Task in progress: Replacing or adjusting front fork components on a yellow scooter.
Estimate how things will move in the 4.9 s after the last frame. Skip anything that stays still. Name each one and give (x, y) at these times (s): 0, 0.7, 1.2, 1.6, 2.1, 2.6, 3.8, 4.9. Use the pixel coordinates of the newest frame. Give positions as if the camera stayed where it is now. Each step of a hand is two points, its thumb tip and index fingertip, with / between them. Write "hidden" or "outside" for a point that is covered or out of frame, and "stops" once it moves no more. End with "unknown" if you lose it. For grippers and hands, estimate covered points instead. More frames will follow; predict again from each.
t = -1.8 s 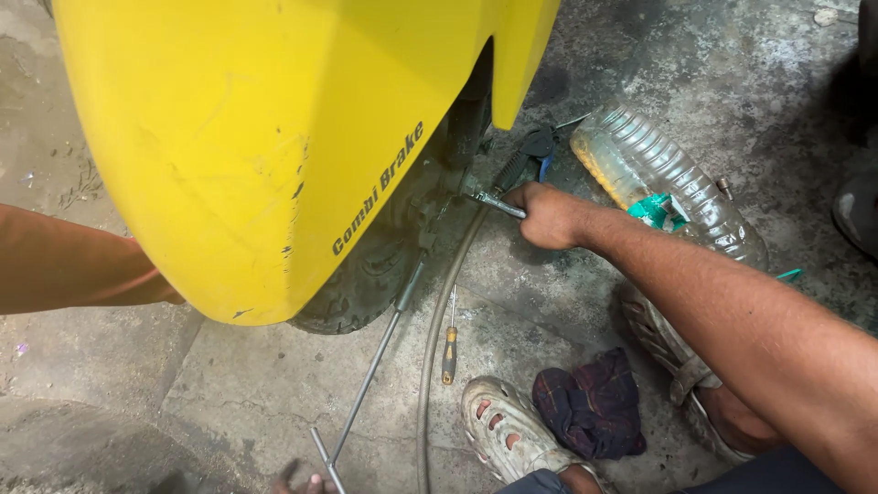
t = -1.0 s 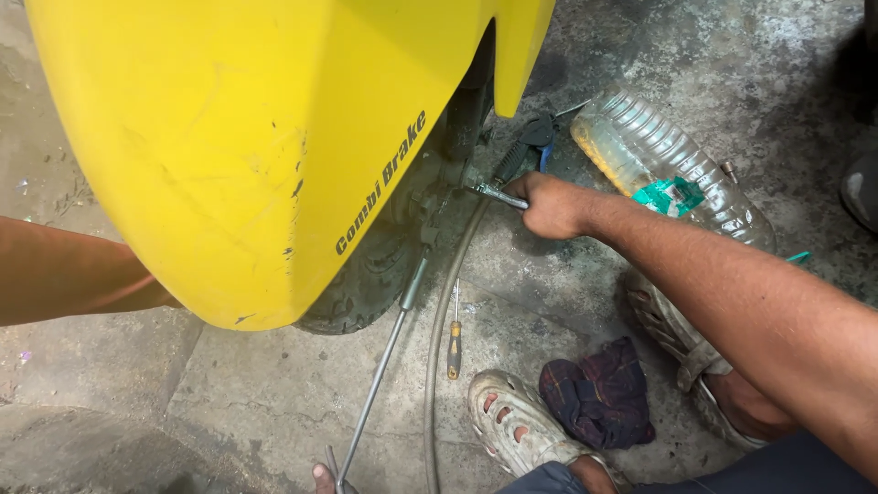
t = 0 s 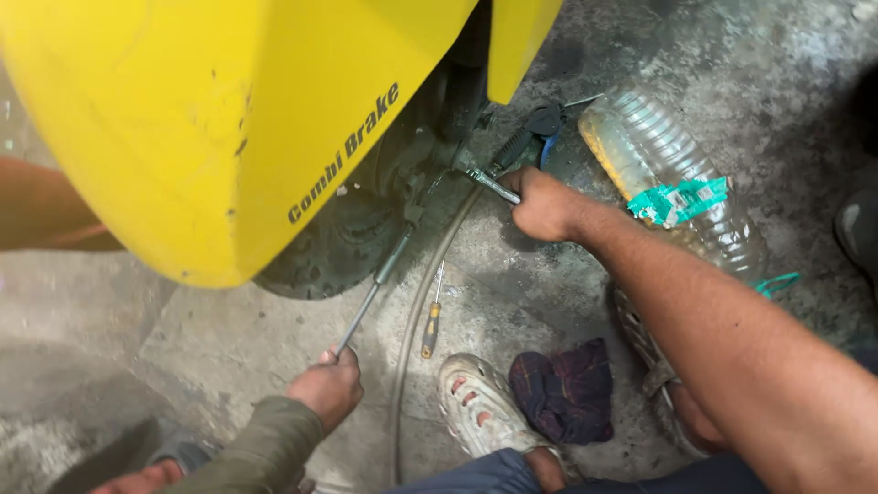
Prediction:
silver pliers: (492, 185) (429, 182) (433, 170) (434, 169) (437, 160) (431, 156) stops
left hand: (327, 378)/(328, 367) (479, 176)/(461, 196) (443, 168)/(432, 174) (451, 166)/(430, 174) (456, 158)/(443, 169) stops
right hand: (525, 209)/(499, 198) (471, 201)/(465, 200) (460, 210)/(461, 198) (453, 200)/(460, 197) (459, 199)/(458, 186) (453, 200)/(458, 181) (450, 197)/(463, 187) (447, 192)/(462, 190)

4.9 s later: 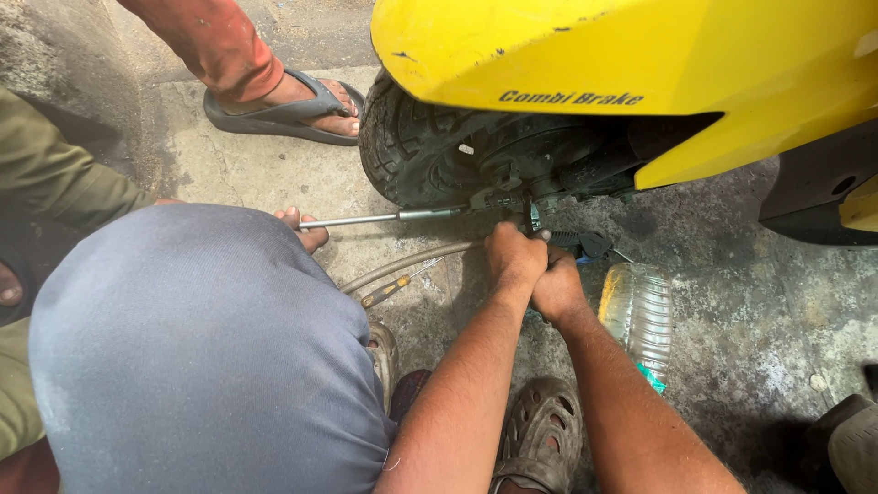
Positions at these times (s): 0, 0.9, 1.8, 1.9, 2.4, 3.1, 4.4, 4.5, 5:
silver pliers: (535, 220) (536, 219) (535, 221) (535, 222) (537, 220) (543, 224) (547, 237) (547, 232) (543, 230)
left hand: (547, 235)/(533, 240) (548, 234)/(533, 237) (546, 234)/(529, 239) (545, 234)/(530, 239) (548, 233)/(537, 237) (555, 240)/(539, 244) (560, 248)/(537, 244) (559, 244)/(533, 242) (556, 241)/(543, 245)
right hand: (518, 249)/(521, 261) (517, 251)/(522, 261) (518, 251)/(522, 262) (521, 247)/(521, 263) (520, 253)/(524, 264) (535, 263)/(542, 261) (532, 267)/(532, 276) (533, 266)/(531, 273) (529, 266)/(529, 270)

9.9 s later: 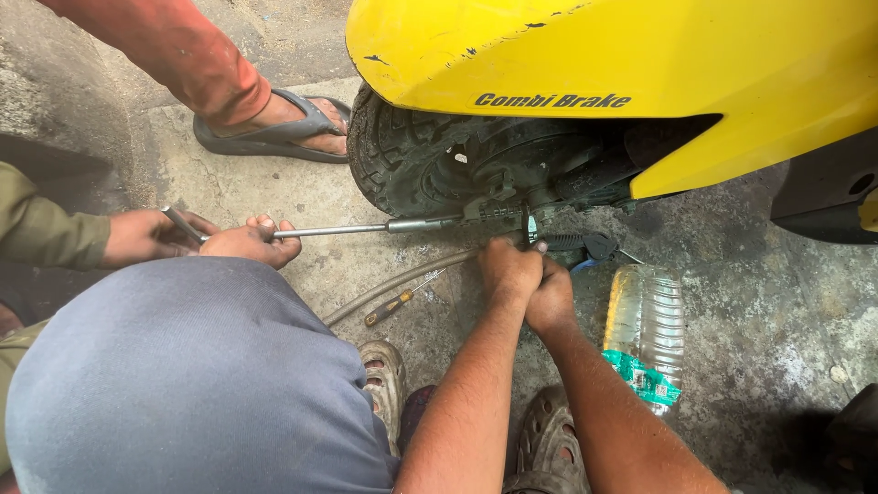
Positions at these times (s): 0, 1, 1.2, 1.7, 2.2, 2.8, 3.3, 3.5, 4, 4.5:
silver pliers: (532, 232) (533, 233) (533, 234) (531, 251) (528, 254) (505, 261) (398, 264) (320, 266) (209, 303) hidden
left hand: (542, 248)/(532, 244) (543, 249)/(535, 248) (540, 251)/(534, 251) (438, 240)/(433, 226) (435, 231)/(428, 224) (442, 226)/(428, 226) (422, 233)/(415, 232) (273, 223)/(303, 221) (80, 80)/(156, 132) (427, 222)/(452, 219)
right hand: (509, 269)/(517, 272) (509, 272)/(518, 273) (512, 273)/(515, 274) (529, 286)/(519, 282) (532, 284)/(528, 282) (495, 293)/(491, 295) (448, 353)/(412, 287) (367, 368)/(323, 295) (267, 391)/(231, 343) (426, 261)/(416, 253)

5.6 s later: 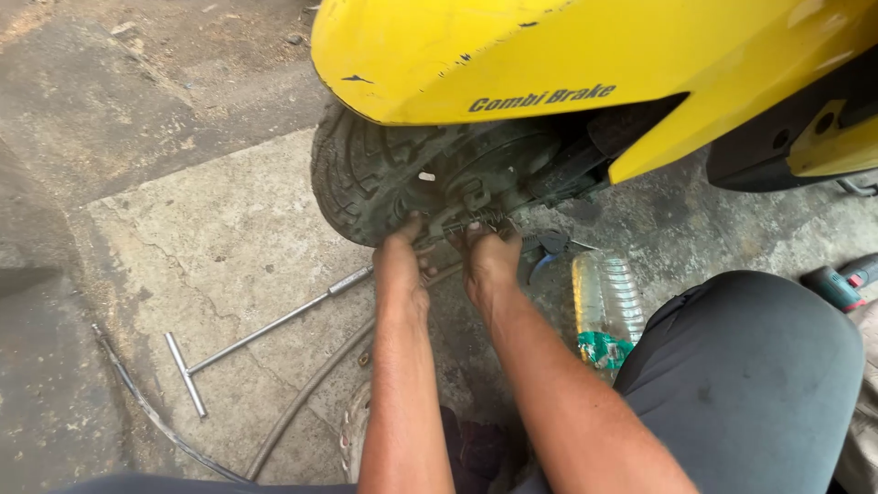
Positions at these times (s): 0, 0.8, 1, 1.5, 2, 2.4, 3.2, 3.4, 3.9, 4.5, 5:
scooter front wheel with yellow fender: (514, 89) (514, 89) (514, 89) (514, 89) (514, 89) (533, 55) (504, 47) (512, 55) stops
brake cable with spring: (491, 220) (486, 224) (499, 222) (503, 222) (505, 221) (540, 223) (522, 237) (515, 236) (504, 224) stops
left hand: (415, 219)/(423, 216) (420, 226)/(435, 224) (420, 224)/(435, 221) (395, 231)/(408, 231) (320, 175)/(284, 150) (277, 11)/(288, 8) (241, 52)/(254, 41) (287, 116)/(282, 120) (406, 214)/(414, 209) (430, 218)/(393, 214) (397, 221)/(388, 232)
right hand: (471, 225)/(475, 206) (461, 237)/(461, 225) (466, 236)/(464, 222) (558, 202)/(550, 187) (561, 214)/(566, 200) (568, 225)/(573, 210) (556, 251)/(564, 235) (532, 240)/(540, 227) (521, 226)/(525, 220) (520, 226)/(515, 227) (518, 224)/(516, 223)

